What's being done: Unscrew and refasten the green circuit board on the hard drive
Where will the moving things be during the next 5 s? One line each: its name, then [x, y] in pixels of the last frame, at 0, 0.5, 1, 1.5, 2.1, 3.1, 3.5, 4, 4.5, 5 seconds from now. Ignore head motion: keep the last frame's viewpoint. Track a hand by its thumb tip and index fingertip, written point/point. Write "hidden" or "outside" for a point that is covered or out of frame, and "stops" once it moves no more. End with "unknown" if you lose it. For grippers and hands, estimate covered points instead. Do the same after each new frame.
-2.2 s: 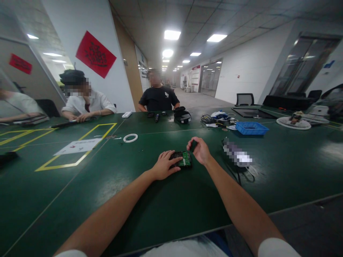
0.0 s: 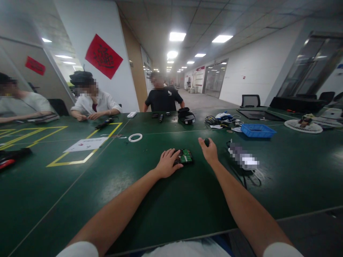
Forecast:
dark-handled screwdriver: [207, 144] [202, 152] stops
left hand: [183, 166]/[181, 150] [144, 148]/[144, 147] [144, 150]/[144, 151] [175, 150]/[175, 151] [191, 158]/[189, 158] [189, 159]/[187, 161] [186, 154]/[185, 156] [182, 152]/[183, 154] [185, 154]/[184, 156] [187, 157]/[188, 157]
right hand: [201, 140]/[204, 144] [196, 152]/[197, 151] stops

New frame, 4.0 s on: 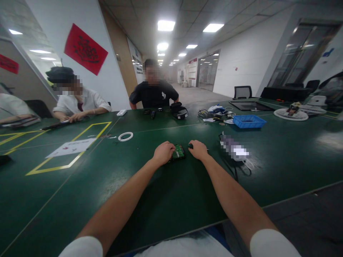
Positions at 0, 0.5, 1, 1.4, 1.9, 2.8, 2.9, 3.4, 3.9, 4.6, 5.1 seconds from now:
left hand: [174, 148]/[175, 150] [177, 150]/[176, 151] [179, 153]/[179, 153] [180, 154]/[180, 154] [179, 153]/[181, 153] [178, 152]/[183, 153] [178, 152]/[183, 153] [178, 151]/[182, 153] [215, 181]/[221, 207] [230, 198]/[249, 226] [228, 200]/[247, 219]

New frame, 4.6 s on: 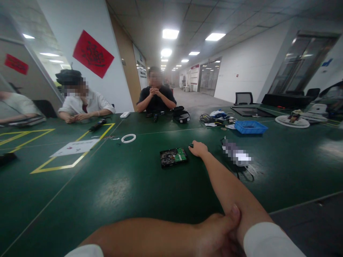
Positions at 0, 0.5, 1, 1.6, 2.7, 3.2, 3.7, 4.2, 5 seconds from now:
hard drive with green circuit board: [174, 157] [174, 157] [174, 157] [174, 157] [174, 157] [174, 157] [173, 164] stops
dark-handled screwdriver: [196, 148] [196, 147] [196, 148] [196, 149] [196, 149] [196, 150] [193, 141] [191, 142] [188, 143]
left hand: [233, 204]/[252, 233] [232, 205]/[251, 226] [236, 209]/[247, 220] [232, 206]/[244, 234] [224, 190]/[221, 206] [164, 150]/[163, 146] [162, 151]/[164, 155] [163, 159]/[172, 149] [165, 161]/[174, 156]
right hand: [189, 147]/[193, 145] [189, 147]/[193, 145] [189, 147]/[193, 145] [189, 146]/[193, 146] [190, 147]/[194, 146] [191, 150]/[192, 145] [191, 141]/[192, 132] [189, 143]/[191, 134] [185, 143]/[189, 135]

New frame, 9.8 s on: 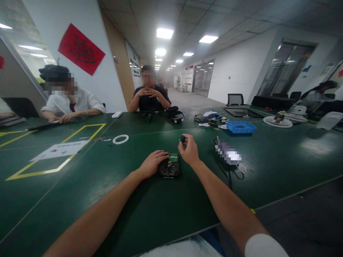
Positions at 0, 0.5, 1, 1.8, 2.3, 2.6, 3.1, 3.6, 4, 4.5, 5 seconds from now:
dark-handled screwdriver: [182, 141] [182, 142] [181, 142] [183, 139] [188, 140] [189, 140] [185, 145] [173, 154] [173, 154] [176, 152] [178, 157]
left hand: [159, 163]/[170, 156] [159, 162]/[169, 157] [159, 162]/[169, 156] [157, 159]/[165, 154] [134, 152]/[134, 152] [137, 152]/[136, 153] [149, 147]/[149, 148] [167, 149]/[167, 152] [168, 148]/[167, 152] [167, 149]/[169, 151] [169, 161]/[172, 157]
right hand: [180, 142]/[183, 134] [180, 143]/[182, 135] [179, 143]/[182, 135] [181, 141]/[185, 133] [186, 140]/[190, 133] [187, 141]/[191, 133] [182, 144]/[182, 140] [168, 152]/[167, 151] [169, 152]/[167, 152] [173, 151]/[173, 151] [174, 160]/[177, 159]

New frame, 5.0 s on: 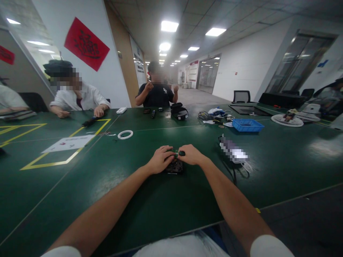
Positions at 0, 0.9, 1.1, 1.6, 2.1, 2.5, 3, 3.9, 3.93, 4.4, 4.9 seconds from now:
dark-handled screwdriver: [182, 153] [182, 154] [182, 154] [182, 154] [181, 155] [181, 155] [185, 144] [189, 141] [189, 141] [187, 149] hidden
right hand: [178, 156]/[180, 156] [178, 156]/[180, 156] [178, 156]/[180, 156] [178, 156]/[181, 156] [179, 157]/[180, 157] [179, 157]/[181, 157] [182, 143]/[181, 139] [187, 141]/[187, 132] [187, 141]/[187, 132] [182, 151]/[184, 147] [179, 155]/[182, 151]

